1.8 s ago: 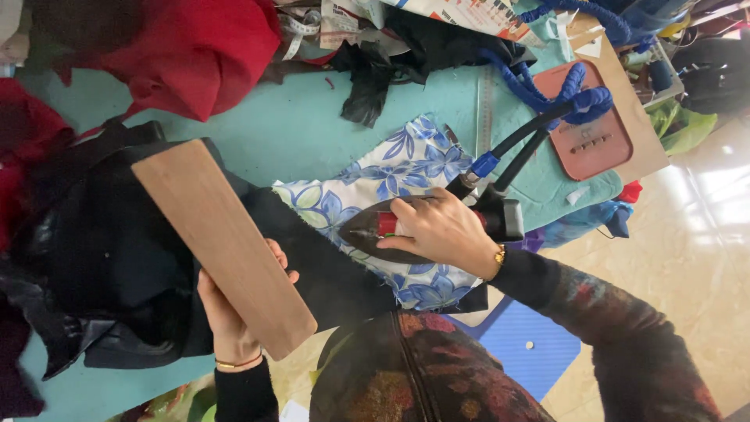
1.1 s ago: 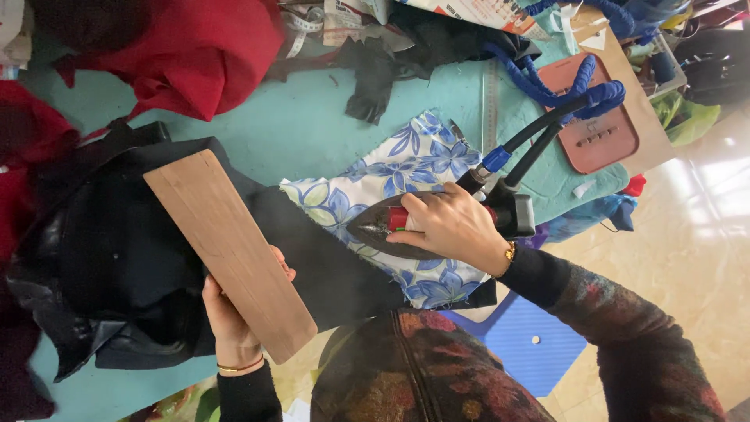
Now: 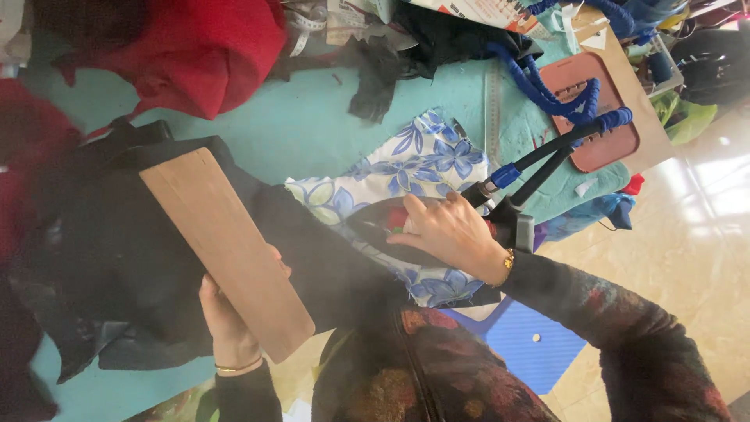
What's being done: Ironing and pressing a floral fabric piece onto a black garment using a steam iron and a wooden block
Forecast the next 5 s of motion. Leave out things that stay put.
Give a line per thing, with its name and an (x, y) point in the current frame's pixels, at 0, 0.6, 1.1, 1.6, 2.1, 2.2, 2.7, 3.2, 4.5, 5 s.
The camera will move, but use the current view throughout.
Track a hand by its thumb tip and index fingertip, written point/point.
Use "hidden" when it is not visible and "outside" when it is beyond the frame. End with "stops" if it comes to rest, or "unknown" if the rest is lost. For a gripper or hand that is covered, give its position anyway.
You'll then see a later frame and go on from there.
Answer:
steam iron with red handle: (429, 229) (429, 233) (429, 234) (492, 281) (631, 193) (631, 171) (617, 125) stops
wooden block: (227, 252) (230, 253) (225, 262) (337, 202) (433, 219) (434, 218) (435, 216) (348, 119) (333, 120) (333, 120)
black garment with leather trim: (182, 258) (182, 258) (182, 258) (182, 258) (182, 258) (182, 258) (182, 258) (182, 258) (244, 241) (246, 246)
left hand: (210, 272)/(255, 242) (211, 275)/(255, 242) (209, 288)/(251, 249) (350, 229)/(310, 189) (436, 245)/(460, 199) (437, 244)/(461, 198) (440, 243)/(460, 196) (353, 143)/(370, 102) (372, 258)/(359, 221) (315, 265)/(294, 234)
right hand: (389, 241)/(420, 212) (428, 214)/(426, 225) (428, 219)/(424, 226) (472, 267)/(462, 251) (639, 162)/(635, 162) (637, 147)/(638, 142) (621, 109)/(629, 80) (495, 209)/(493, 200) (486, 188)/(489, 176) (502, 188)/(506, 188)

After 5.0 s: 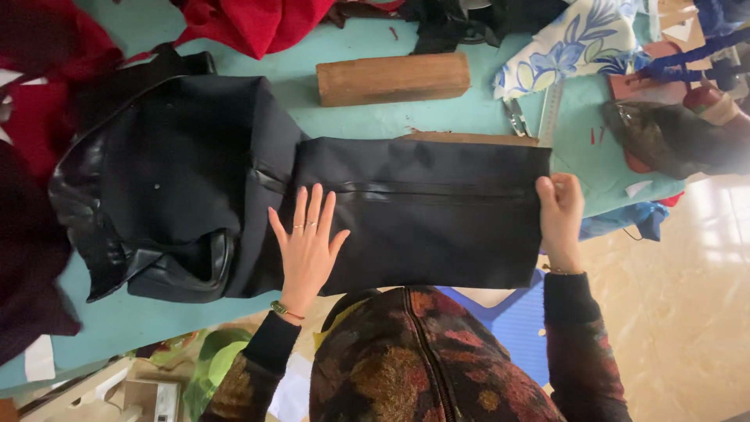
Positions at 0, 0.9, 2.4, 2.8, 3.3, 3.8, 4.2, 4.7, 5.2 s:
black garment with leather trim: (281, 199) (299, 189) (290, 182) (303, 181) (315, 199) (342, 204) (358, 201) (339, 195) (328, 200)
left hand: (350, 228)/(335, 193) (363, 230)/(353, 196) (449, 228)/(449, 188) (280, 136)/(273, 109) (252, 115)/(246, 99) (336, 126)/(300, 108) (358, 106)/(338, 84) (426, 224)/(421, 180) (409, 211)/(399, 171)
right hand: (549, 179)/(552, 180) (725, 242)/(718, 263) (563, 167)/(564, 156) (537, 154)/(539, 157) (632, 239)/(630, 249) (655, 218)/(657, 240) (628, 199)/(629, 214) (551, 173)/(551, 168) (411, 185)/(411, 167)

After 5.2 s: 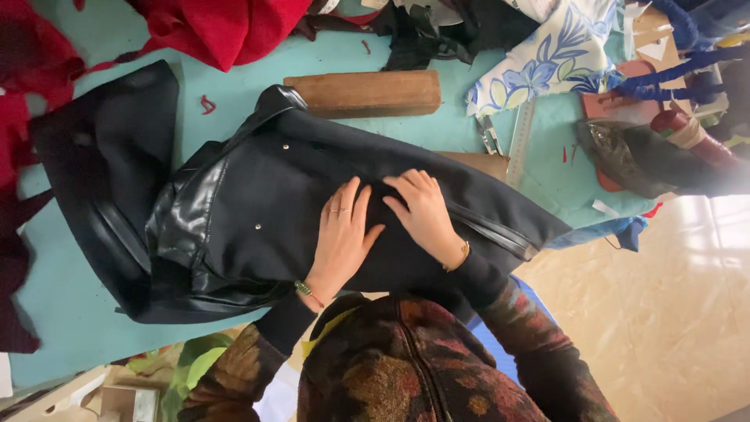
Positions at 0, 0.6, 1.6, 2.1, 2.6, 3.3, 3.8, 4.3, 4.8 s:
blue and white floral cloth: (551, 61) (551, 61) (551, 61) (551, 61) (551, 61) (558, 65) (567, 38) (477, 40) (434, 159)
left hand: (383, 227)/(372, 187) (385, 226)/(373, 181) (418, 225)/(406, 192) (395, 222)/(382, 181) (412, 251)/(394, 188) (417, 231)/(411, 191) (418, 238)/(419, 200) (418, 240)/(417, 201) (418, 237)/(396, 215)
right hand: (386, 200)/(385, 181) (473, 250)/(487, 222) (421, 237)/(425, 208) (428, 240)/(432, 211) (495, 290)/(501, 250) (506, 124)/(507, 106) (559, 46)/(558, 54) (562, 23)/(577, 25) (533, 194)/(549, 168)

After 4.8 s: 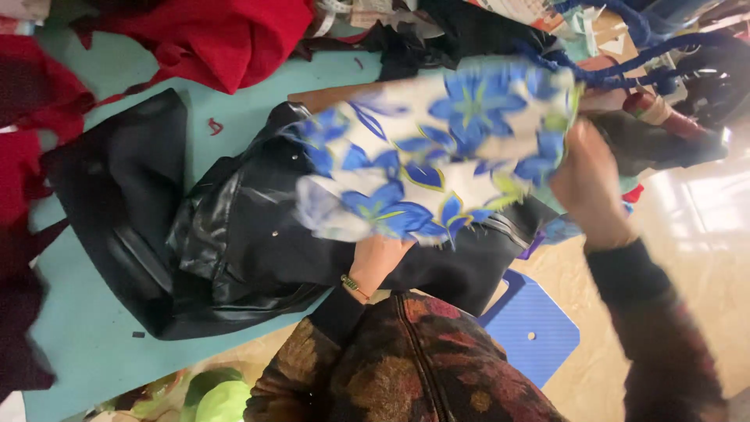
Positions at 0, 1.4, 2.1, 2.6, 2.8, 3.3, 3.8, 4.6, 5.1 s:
blue and white floral cloth: (434, 152) (406, 202) (431, 204) (426, 213) (425, 214) (423, 216) (415, 220) stops
left hand: (426, 230)/(402, 212) (413, 225)/(398, 203) (402, 231)/(395, 204) (393, 230)/(388, 200) (371, 227)/(364, 198) (420, 221)/(400, 183) (430, 239)/(430, 195) (429, 239)/(421, 191) (458, 239)/(443, 200)
right hand: (526, 176)/(537, 151) (367, 150)/(361, 116) (469, 292)/(478, 287) (411, 227)/(407, 192) (396, 235)/(389, 188) (421, 245)/(417, 198) (501, 189)/(509, 189) (438, 256)/(441, 208) (526, 213)/(534, 183)

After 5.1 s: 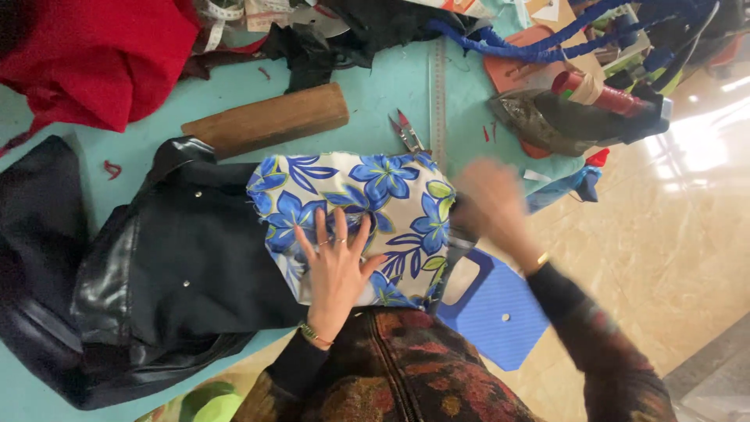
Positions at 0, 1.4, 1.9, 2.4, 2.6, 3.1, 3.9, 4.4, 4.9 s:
steam iron with red handle: (572, 117) (398, 238) (364, 229) (386, 236) (390, 239) (353, 225) (333, 219) (322, 218) (328, 220)
blue and white floral cloth: (355, 229) (355, 229) (355, 229) (361, 230) (353, 233) (334, 242) stops
black garment with leather trim: (220, 258) (220, 258) (220, 258) (220, 258) (220, 258) (230, 254) (219, 253) (222, 254) (165, 271)
left hand: (390, 255)/(368, 215) (311, 233)/(296, 208) (276, 214)/(264, 203) (292, 218)/(288, 222) (320, 281)/(314, 282) (164, 172)/(152, 177) (125, 157)/(136, 154) (141, 162)/(130, 156) (156, 190)/(111, 160)
right hand: (466, 212)/(471, 180) (370, 234)/(396, 210) (335, 229)/(356, 202) (357, 234)/(381, 212) (357, 235)/(378, 209) (309, 224)/(330, 195) (294, 226)/(316, 193) (284, 218)/(308, 192) (284, 218)/(310, 190)

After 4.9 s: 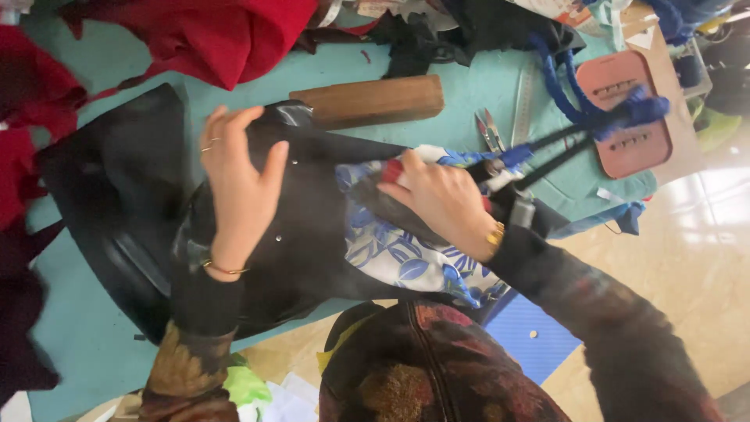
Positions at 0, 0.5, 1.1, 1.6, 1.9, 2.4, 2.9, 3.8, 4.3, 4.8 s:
steam iron with red handle: (428, 202) (483, 234) (435, 205) (437, 200) (424, 193) (448, 207) (471, 216) (415, 194) (442, 204) (501, 231)
wooden block: (367, 102) (367, 102) (362, 100) (366, 11) (250, 20) (73, 275) (111, 249) (171, 203) (141, 246) (141, 234)
left hand: (284, 146)/(260, 111) (348, 216)/(351, 201) (372, 122)/(365, 88) (356, 47)/outside outside outside (38, 263)/(93, 192) (149, 223)/(197, 188) (116, 276)/(163, 228) (138, 269)/(169, 227)
right hand: (385, 193)/(415, 171) (455, 224)/(482, 205) (391, 194)/(430, 189) (388, 191)/(428, 182) (373, 184)/(404, 167) (405, 196)/(442, 182) (435, 209)/(469, 191) (372, 194)/(408, 164) (437, 176)/(439, 176) (497, 220)/(502, 201)

